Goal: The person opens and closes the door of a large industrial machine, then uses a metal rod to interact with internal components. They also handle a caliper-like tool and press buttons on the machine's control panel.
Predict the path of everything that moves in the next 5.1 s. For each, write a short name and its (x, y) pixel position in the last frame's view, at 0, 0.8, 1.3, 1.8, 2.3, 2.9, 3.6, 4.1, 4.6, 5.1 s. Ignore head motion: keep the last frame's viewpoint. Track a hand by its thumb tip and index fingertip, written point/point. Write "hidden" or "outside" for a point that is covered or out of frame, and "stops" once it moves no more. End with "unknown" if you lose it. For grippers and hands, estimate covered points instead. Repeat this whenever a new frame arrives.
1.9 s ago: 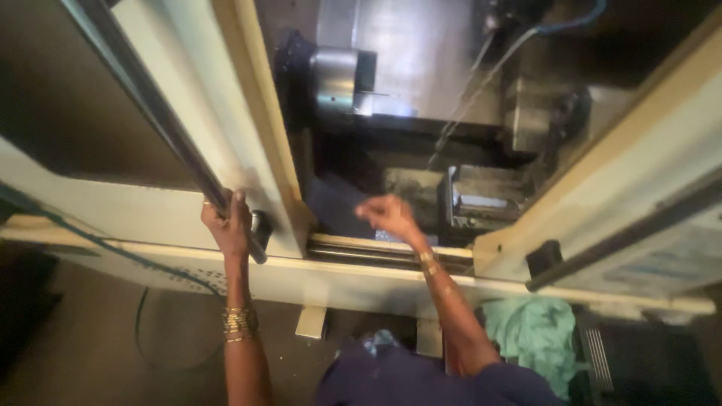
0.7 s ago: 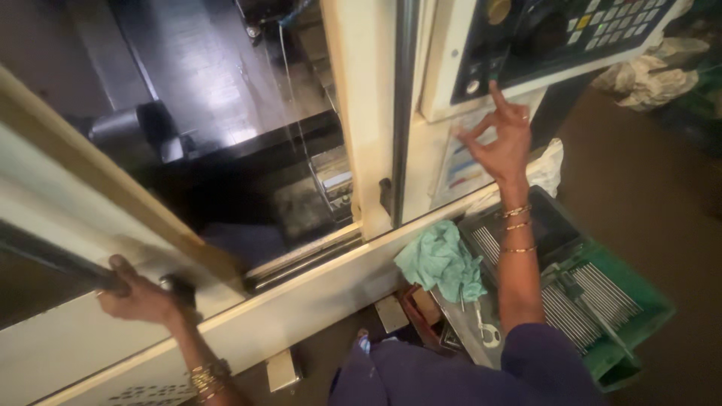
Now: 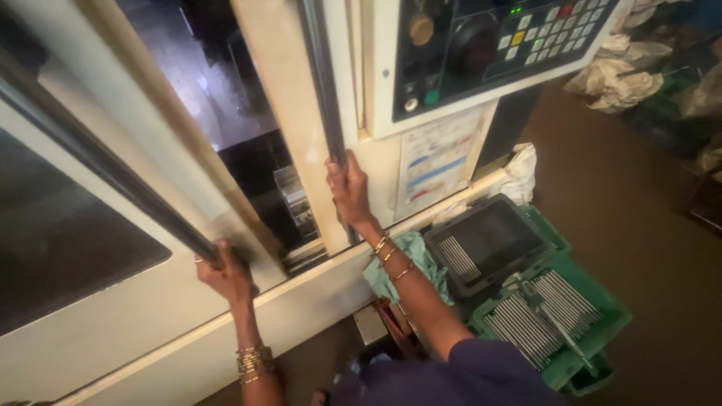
large cream sliding door with window: (85, 220) (131, 189) (137, 188) (159, 185) (151, 182) (162, 187) (152, 185) (147, 188) (144, 192) (136, 194)
narrow cream sliding door with black bar handle: (310, 118) (310, 110) (307, 151) (316, 168) (316, 160) (316, 156) (314, 152) (314, 156) stops
left hand: (222, 238)/(223, 248) (290, 215)/(287, 221) (300, 216)/(297, 222) (301, 221)/(300, 221) (298, 220)/(297, 216) (298, 221)/(298, 223) (297, 221)/(294, 214) stops
right hand: (331, 164)/(329, 165) (330, 171)/(327, 172) (336, 169)/(330, 174) (339, 171)/(333, 172) (336, 173)/(330, 175) (337, 175)/(333, 182) (338, 179)/(332, 181) (338, 183)/(333, 189) (338, 187)/(336, 197) (339, 189)/(338, 201)

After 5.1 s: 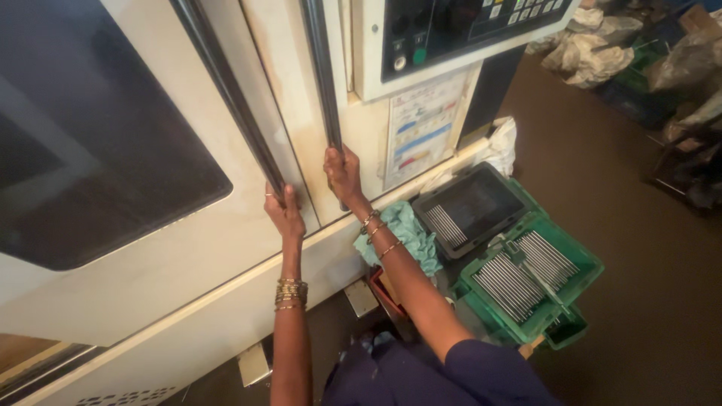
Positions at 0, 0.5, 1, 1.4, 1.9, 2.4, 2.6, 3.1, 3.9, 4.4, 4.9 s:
large cream sliding door with window: (124, 152) (123, 151) (125, 151) (125, 148) (122, 149) (116, 151) (119, 151) (115, 158) (98, 190) (96, 193) (102, 200)

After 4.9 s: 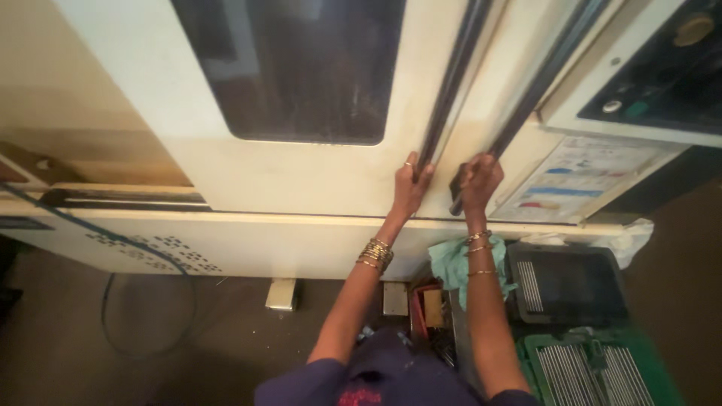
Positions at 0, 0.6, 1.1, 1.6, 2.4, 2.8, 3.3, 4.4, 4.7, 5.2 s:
narrow cream sliding door with black bar handle: (502, 104) (501, 107) (505, 115) (505, 112) (499, 113) (499, 111) (498, 111) (498, 112) (493, 119) (493, 118)

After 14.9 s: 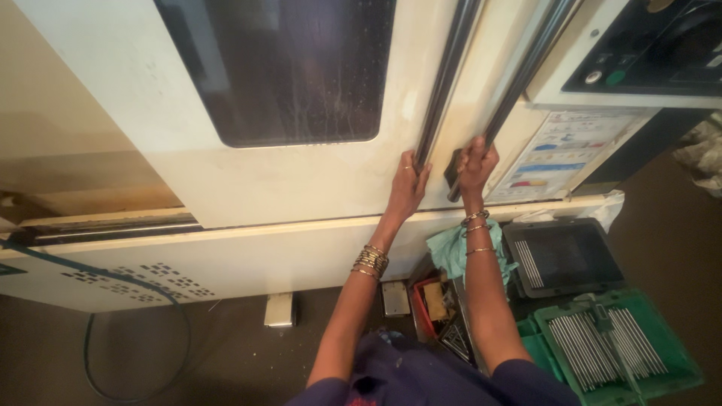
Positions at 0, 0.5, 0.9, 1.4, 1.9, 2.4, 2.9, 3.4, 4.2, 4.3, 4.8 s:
left hand: (429, 165)/(416, 151) (428, 165)/(416, 152) (429, 166)/(416, 153) (431, 163)/(418, 150) (429, 163)/(417, 150) (428, 164)/(415, 151) (427, 164)/(415, 150) (428, 164)/(414, 150) (427, 167)/(414, 153) (428, 165)/(414, 153) (451, 117)/(445, 118)

